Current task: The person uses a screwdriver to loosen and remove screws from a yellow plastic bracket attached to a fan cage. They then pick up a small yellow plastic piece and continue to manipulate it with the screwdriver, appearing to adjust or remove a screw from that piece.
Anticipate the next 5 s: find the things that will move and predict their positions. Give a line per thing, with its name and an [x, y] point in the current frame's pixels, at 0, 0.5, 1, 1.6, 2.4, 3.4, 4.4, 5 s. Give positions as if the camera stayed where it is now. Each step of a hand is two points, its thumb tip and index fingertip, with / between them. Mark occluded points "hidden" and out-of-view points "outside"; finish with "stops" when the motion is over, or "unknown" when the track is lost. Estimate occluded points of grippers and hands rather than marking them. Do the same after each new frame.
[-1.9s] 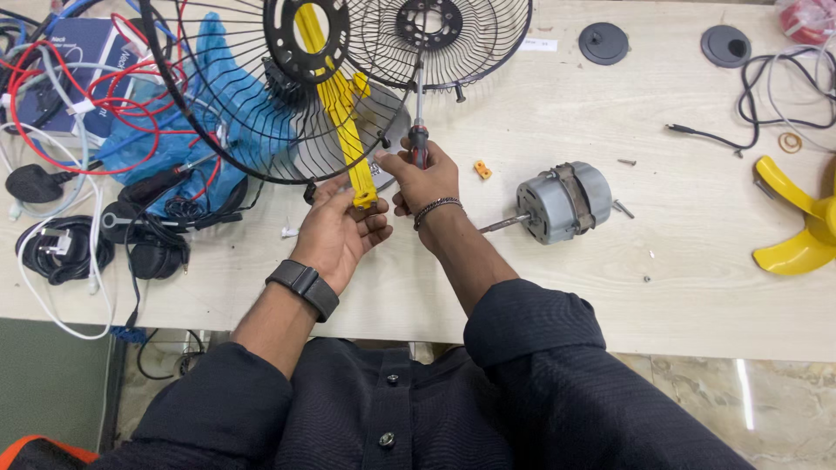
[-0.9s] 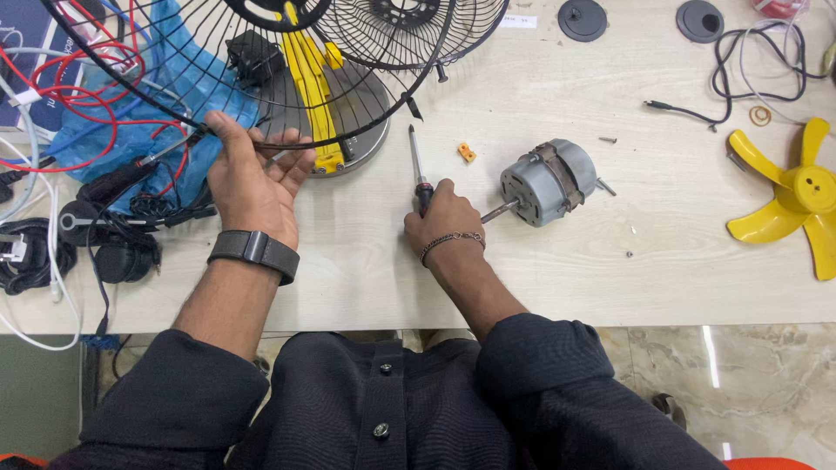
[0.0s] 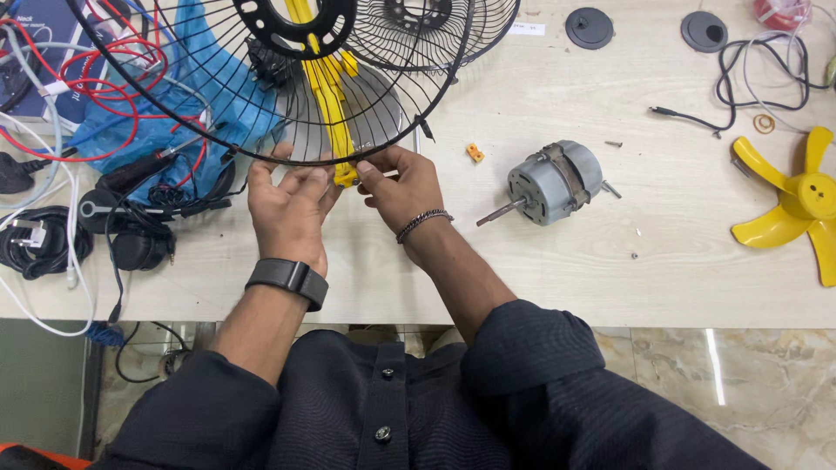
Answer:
small yellow plastic clamp piece: [345, 175] [351, 179] [358, 184] [367, 184] [376, 183] [384, 192] [388, 199] [372, 207]
left hand: [321, 172]/[288, 147] [338, 175]/[355, 185] [346, 184]/[368, 190] [349, 173]/[365, 187] [360, 176]/[372, 189] [362, 178]/[374, 192] [359, 174]/[371, 182] [360, 176]/[370, 184]
right hand: [359, 164]/[357, 165] [366, 160]/[363, 161] [359, 164]/[351, 170] [374, 178]/[392, 171] [384, 167]/[394, 196] [397, 188]/[416, 202] [370, 184]/[381, 208] [372, 189]/[387, 186]

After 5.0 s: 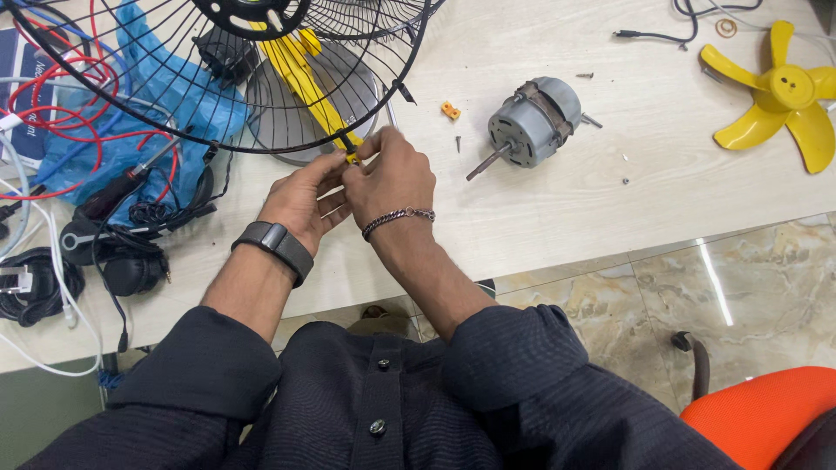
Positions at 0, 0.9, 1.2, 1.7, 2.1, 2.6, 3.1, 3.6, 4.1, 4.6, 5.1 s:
black wire fan cage with ring hub: [251, 4] [251, 4] [251, 4] [251, 4] [251, 4] [251, 4] [250, 1] outside [240, 2] [244, 3] outside
small yellow plastic clamp piece: [351, 155] [354, 144] [355, 151] [367, 164] [360, 165] [362, 163] [357, 147] [352, 146] [356, 151] [352, 148] [340, 144]
left hand: [338, 153]/[349, 161] [338, 151]/[348, 158] [339, 151]/[347, 159] [352, 160]/[362, 173] [345, 169]/[353, 174] [361, 170]/[365, 172] [338, 135]/[335, 131] [325, 142]/[314, 155] [331, 149]/[324, 148] [334, 149]/[324, 146] [317, 134]/[334, 138]
right hand: [351, 161]/[366, 158] [356, 145]/[355, 184] [349, 159]/[368, 161] [417, 148]/[436, 157] [425, 147]/[444, 151] [366, 146]/[370, 159] [372, 152]/[361, 140] [364, 140]/[351, 141] [365, 140]/[355, 143] [347, 156]/[366, 163] [344, 131]/[364, 144]

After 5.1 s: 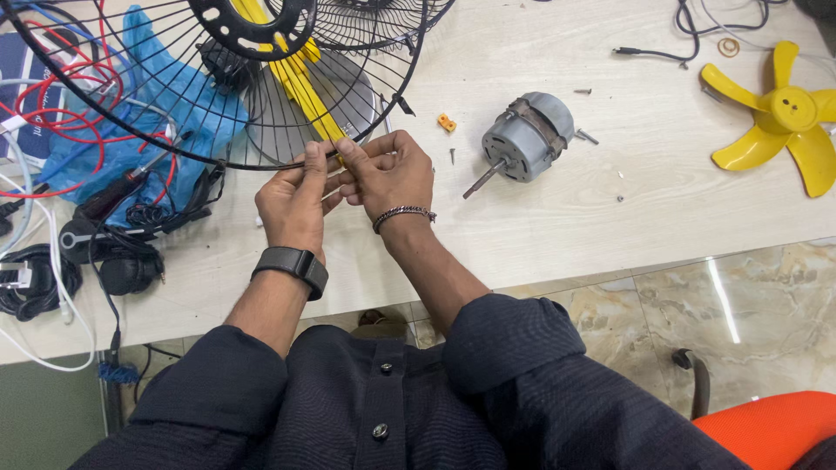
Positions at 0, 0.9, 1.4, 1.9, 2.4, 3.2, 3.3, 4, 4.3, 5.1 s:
black wire fan cage with ring hub: [253, 8] [252, 2] [249, 1] [232, 13] [228, 11] outside stops
left hand: [316, 147]/[334, 150] [348, 162]/[336, 146] [348, 158]/[355, 141] [332, 153]/[336, 134] [330, 151]/[334, 136] [332, 152]/[337, 137] [334, 153]/[338, 138] [331, 157]/[339, 141] stops
right hand: [344, 144]/[363, 157] [352, 151]/[349, 137] [354, 150]/[360, 149] [412, 173]/[414, 159] [459, 163]/[454, 149] [369, 147]/[371, 143] [352, 147]/[353, 143] [338, 160]/[346, 160] [339, 165]/[354, 171] [341, 166]/[354, 152]

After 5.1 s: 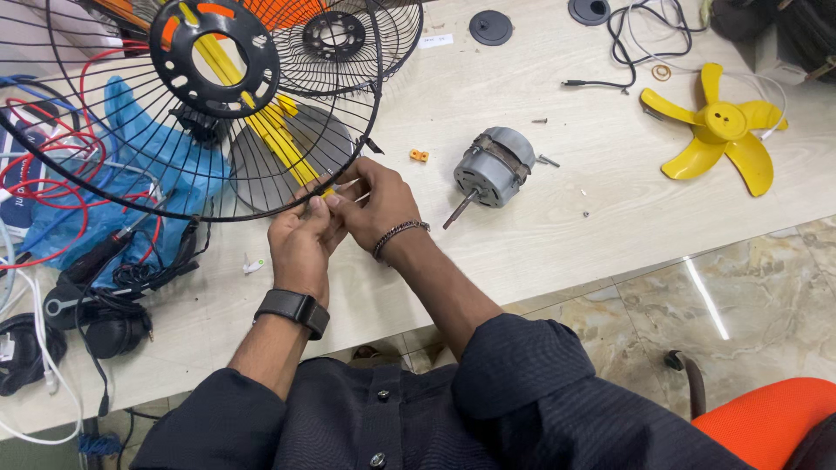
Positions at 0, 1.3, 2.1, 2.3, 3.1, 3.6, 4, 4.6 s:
black wire fan cage with ring hub: [216, 57] [227, 54] [226, 59] [226, 61] [222, 61] [226, 72] [240, 71] [239, 69]
small yellow plastic clamp piece: [327, 192] [327, 196] [332, 198] [328, 200] [314, 206] [310, 209] [315, 202] [326, 198]
left hand: [319, 195]/[333, 177] [316, 199]/[329, 184] [319, 202]/[330, 189] [320, 200]/[333, 187] [287, 205]/[321, 190] [298, 207]/[316, 198] [307, 205]/[322, 192] [319, 200]/[334, 189]
right hand: [330, 200]/[341, 187] [339, 196]/[350, 200] [339, 199]/[342, 205] [335, 197]/[349, 201] [329, 197]/[337, 213] [401, 203]/[400, 202] [426, 178]/[419, 168] [415, 207]/[407, 198]

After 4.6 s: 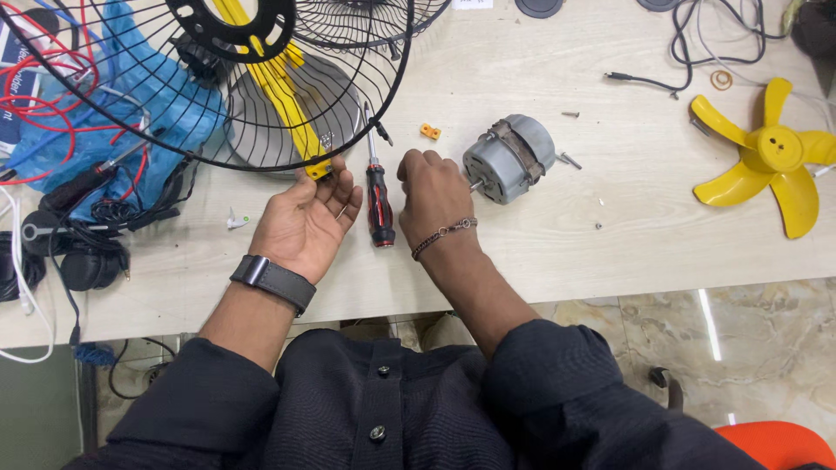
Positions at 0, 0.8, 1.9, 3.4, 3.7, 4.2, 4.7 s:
black wire fan cage with ring hub: [231, 8] [239, 74] [231, 11] [240, 15] [233, 27] [211, 56] [222, 24]
small yellow plastic clamp piece: [319, 168] [316, 188] [328, 181] hidden [329, 199] [351, 201] [335, 195]
left hand: [311, 170]/[329, 160] [310, 190]/[323, 181] [318, 186]/[336, 174] [329, 193]/[353, 186] [327, 193]/[344, 197] [337, 207]/[365, 195] [321, 197]/[359, 187]
right hand: [415, 191]/[408, 181] [438, 201]/[439, 181] [351, 197]/[362, 196] [333, 203]/[352, 209] [330, 215]/[348, 213] [332, 215]/[375, 236] [358, 201]/[384, 231]

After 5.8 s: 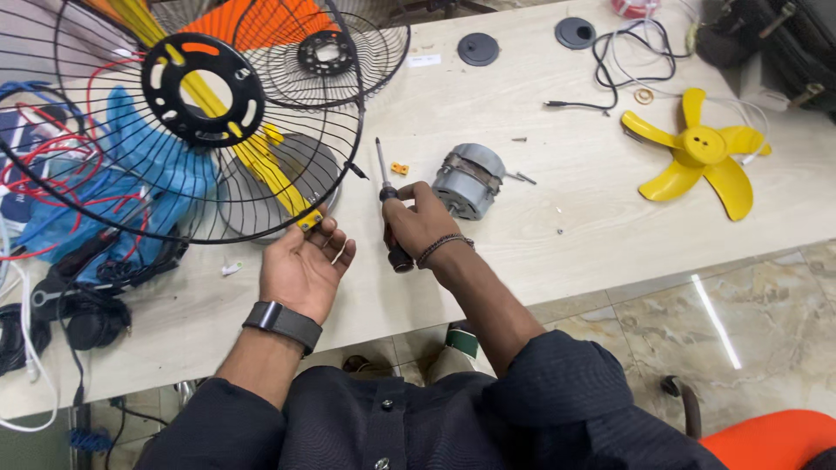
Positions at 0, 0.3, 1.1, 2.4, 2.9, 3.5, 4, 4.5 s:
red and black screwdriver: [389, 201] [374, 212] [393, 239] [395, 223] [380, 240] stops
black wire fan cage with ring hub: [202, 91] [198, 71] [200, 76] [201, 89] stops
small yellow plastic clamp piece: [310, 221] [311, 200] [311, 199] [315, 206] stops
left hand: [297, 224]/[323, 211] [299, 201]/[323, 189] [295, 205]/[323, 189] [304, 209]/[327, 195] stops
right hand: [390, 205]/[398, 202] [378, 241]/[384, 210] [411, 271]/[412, 246] [405, 241]/[443, 212] [392, 289]/[425, 280] [397, 289]/[426, 269] [422, 299]/[452, 273] [404, 286]/[432, 248]

